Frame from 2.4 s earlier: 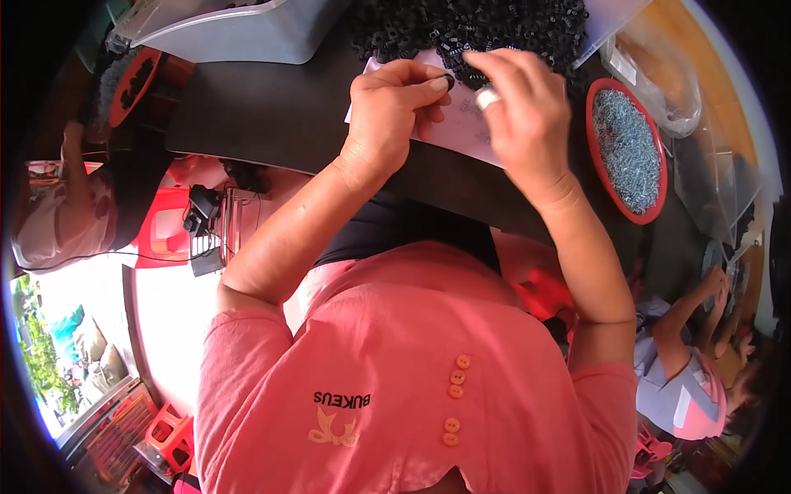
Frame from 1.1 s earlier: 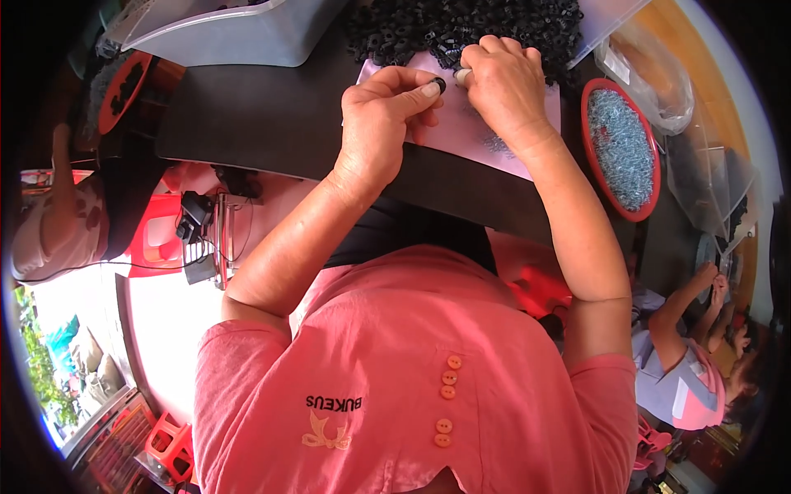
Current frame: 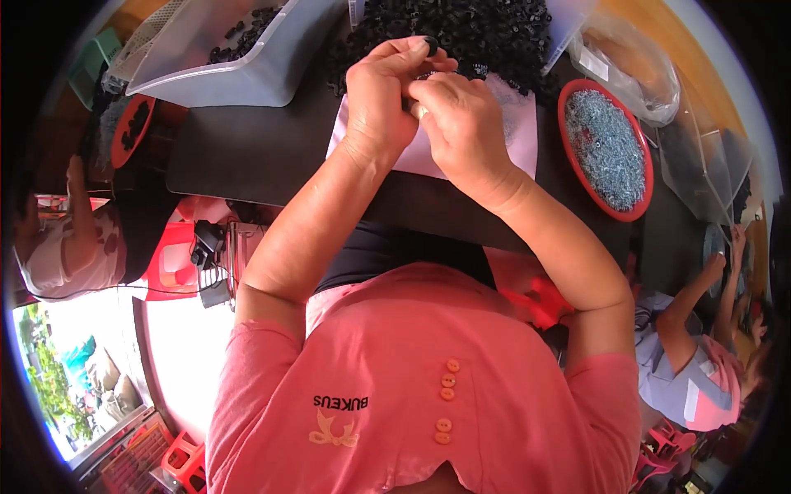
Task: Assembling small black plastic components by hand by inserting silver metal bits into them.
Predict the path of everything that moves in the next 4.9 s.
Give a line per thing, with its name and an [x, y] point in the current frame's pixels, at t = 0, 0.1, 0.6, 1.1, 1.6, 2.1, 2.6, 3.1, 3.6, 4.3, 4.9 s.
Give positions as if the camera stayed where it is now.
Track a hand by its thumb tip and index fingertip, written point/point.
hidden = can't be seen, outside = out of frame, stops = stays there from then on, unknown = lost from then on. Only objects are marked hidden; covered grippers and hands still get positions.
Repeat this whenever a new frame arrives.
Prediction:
small black plastic component: [430, 46] [430, 49] [442, 54] [462, 71] [462, 72] [461, 77] [459, 80] [457, 75] [460, 76] [482, 77] [473, 78]
left hand: [414, 43]/[428, 46] [414, 46]/[428, 49] [429, 53]/[435, 47] [456, 74]/[459, 65] [452, 77]/[457, 70] [455, 81]/[457, 77] [450, 89]/[450, 79] [447, 80]/[450, 75] [455, 82]/[454, 77] [477, 89]/[474, 84] [466, 80]/[470, 75]
right hand: [423, 107]/[414, 97] [419, 104]/[411, 95] [456, 83]/[451, 72] [481, 69]/[470, 59] [479, 73]/[469, 63] [479, 81]/[468, 66] [473, 83]/[466, 70] [473, 79]/[465, 69] [477, 80]/[466, 65] [500, 79]/[487, 73] [494, 78]/[484, 75]

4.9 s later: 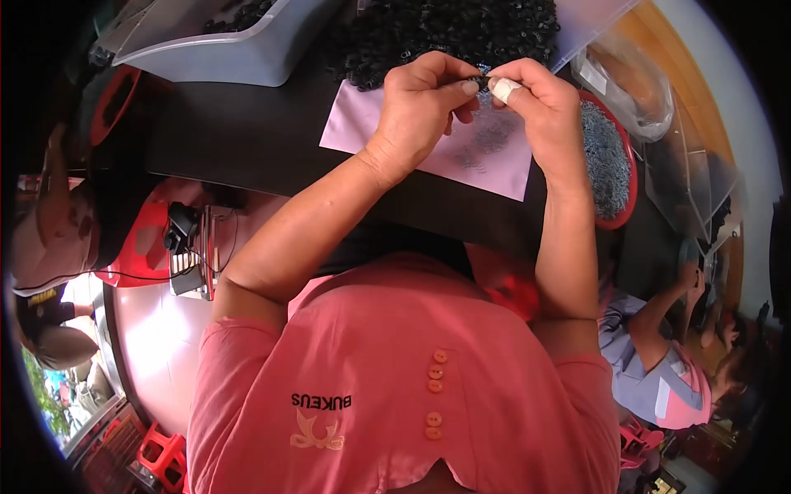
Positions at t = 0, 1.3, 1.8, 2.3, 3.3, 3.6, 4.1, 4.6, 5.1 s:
left hand: [474, 84]/[478, 79] [468, 87]/[469, 79] [462, 90]/[462, 84] [463, 94]/[466, 87] [463, 73]/[465, 73] [466, 86]/[464, 93] outside [420, 75]/[427, 69] [414, 65]/[413, 61]
right hand: [502, 85]/[493, 81] [491, 86]/[483, 71] [483, 91]/[479, 76] [487, 94]/[484, 79] [470, 91]/[482, 63] [468, 102]/[481, 81] [511, 76]/[518, 52] [530, 92]/[529, 73] [509, 99]/[509, 90]

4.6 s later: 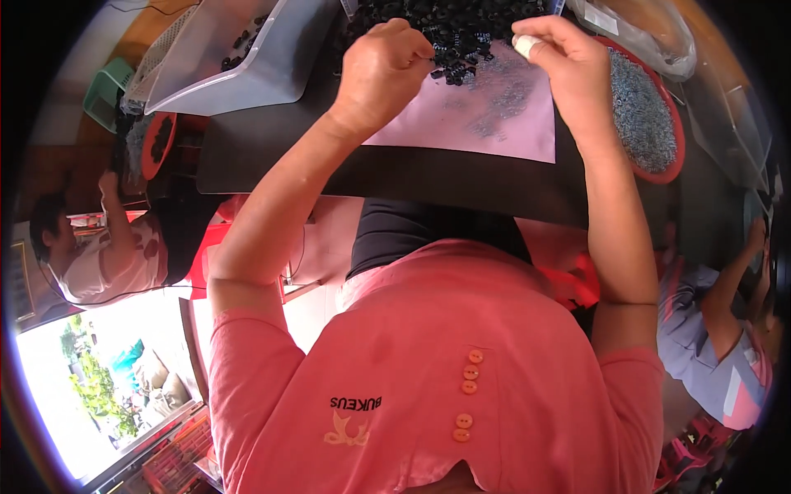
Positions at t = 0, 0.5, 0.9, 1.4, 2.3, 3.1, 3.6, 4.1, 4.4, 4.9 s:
small black plastic component: hidden hidden hidden hidden hidden hidden hidden [496, 46] [501, 55] [475, 74]
left hand: [418, 58]/[421, 50] [419, 51]/[417, 48] [411, 53]/[412, 50] [416, 59]/[419, 49] [416, 54]/[417, 49] [450, 30]/[457, 18] [450, 26]/[453, 14] [486, 36]/[492, 36] [491, 52]/[494, 55] [480, 82]/[472, 76]
right hand: [526, 44]/[519, 26] [509, 57]/[508, 49] [502, 62]/[502, 53] [509, 63]/[499, 48] [502, 64]/[497, 54] [517, 51]/[506, 40] [515, 49]/[507, 40] [517, 43]/[513, 36] [505, 45]/[502, 37] [490, 61]/[479, 51]

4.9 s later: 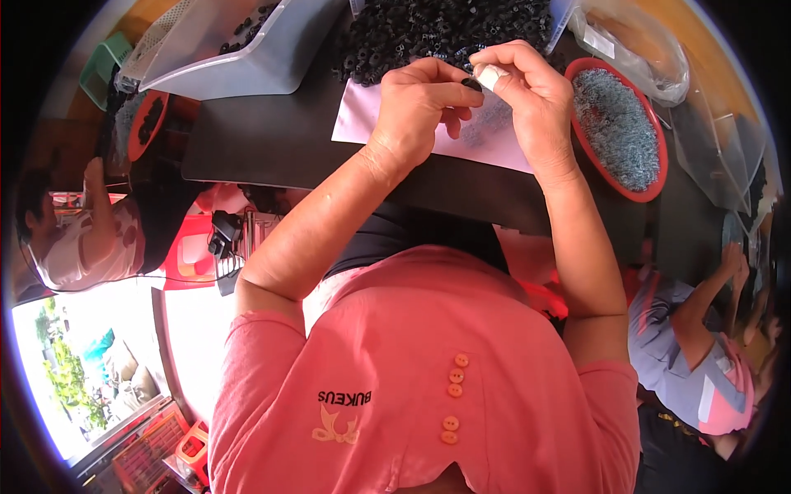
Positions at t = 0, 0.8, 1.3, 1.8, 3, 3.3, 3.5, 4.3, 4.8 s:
small black plastic component: [471, 84] [442, 102] [411, 107] [397, 95] [430, 46] [449, 58] [446, 62] [451, 67] [450, 70]
left hand: [475, 92]/[468, 85] [443, 107]/[439, 102] [415, 114]/[410, 108] [401, 102]/[399, 99] [427, 48]/[427, 45] [447, 63]/[448, 60] [444, 65]/[446, 63] [446, 75]/[444, 72] [446, 76]/[446, 71]
right hand: [488, 73]/[479, 62] [454, 107]/[444, 92] [436, 69]/[425, 67] [433, 76]/[429, 76] [440, 71]/[440, 69] [468, 50]/[457, 53] [461, 55]/[453, 59] [462, 63]/[457, 61] [461, 65]/[457, 60]

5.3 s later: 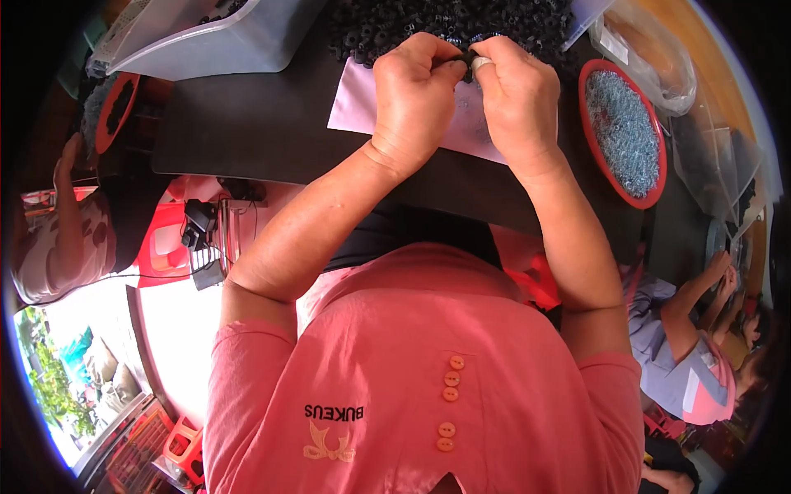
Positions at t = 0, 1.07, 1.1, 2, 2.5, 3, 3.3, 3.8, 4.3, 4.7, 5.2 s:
left hand: [459, 65]/[458, 58] [461, 50]/[460, 50] [458, 44]/[458, 44] [435, 39]/[445, 33] [429, 37]/[428, 34] [430, 42]/[434, 32] [428, 34]/[429, 28] [458, 51]/[455, 46] [450, 48]/[450, 55] [425, 72]/[421, 64] [447, 45]/[434, 32]
right hand: [479, 64]/[476, 54] [464, 66]/[468, 48] [462, 64]/[471, 43] [519, 57]/[511, 44] [513, 58]/[504, 46] [509, 62]/[499, 50] [507, 61]/[498, 51] [479, 38]/[471, 55] [469, 47]/[461, 57] [534, 34]/[526, 37] [524, 55]/[514, 49]

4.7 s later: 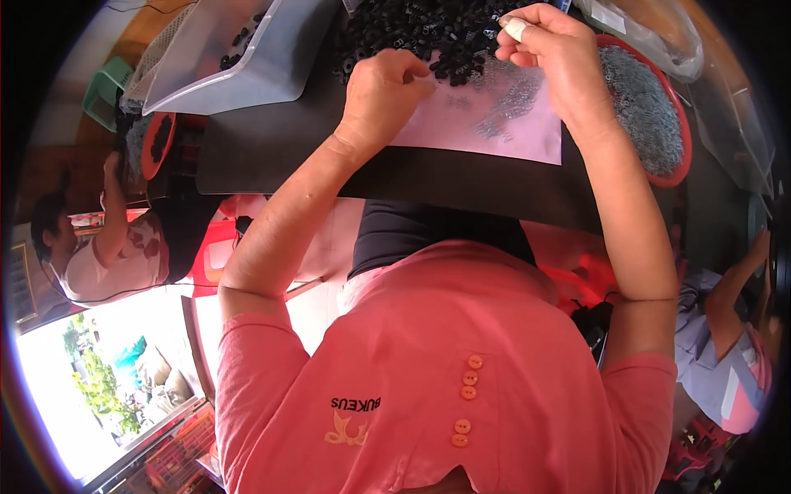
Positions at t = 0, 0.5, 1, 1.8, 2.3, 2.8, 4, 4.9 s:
small black plastic component: hidden hidden [457, 51] [387, 80] [385, 93] [394, 48] [467, 38] [467, 49]
left hand: [425, 80]/[420, 72] [444, 50]/[432, 39] [441, 47]/[450, 51] [375, 79]/[385, 78] [376, 90]/[387, 89] [384, 46]/[395, 41] [460, 38]/[466, 35] [463, 52]/[463, 47]
right hand: [509, 21]/[504, 27] [511, 44]/[500, 41] [494, 48]/[485, 43] [476, 41]/[462, 33] [455, 68]/[447, 64] [445, 56]/[434, 52] [493, 31]/[484, 29] [484, 45]/[484, 44]

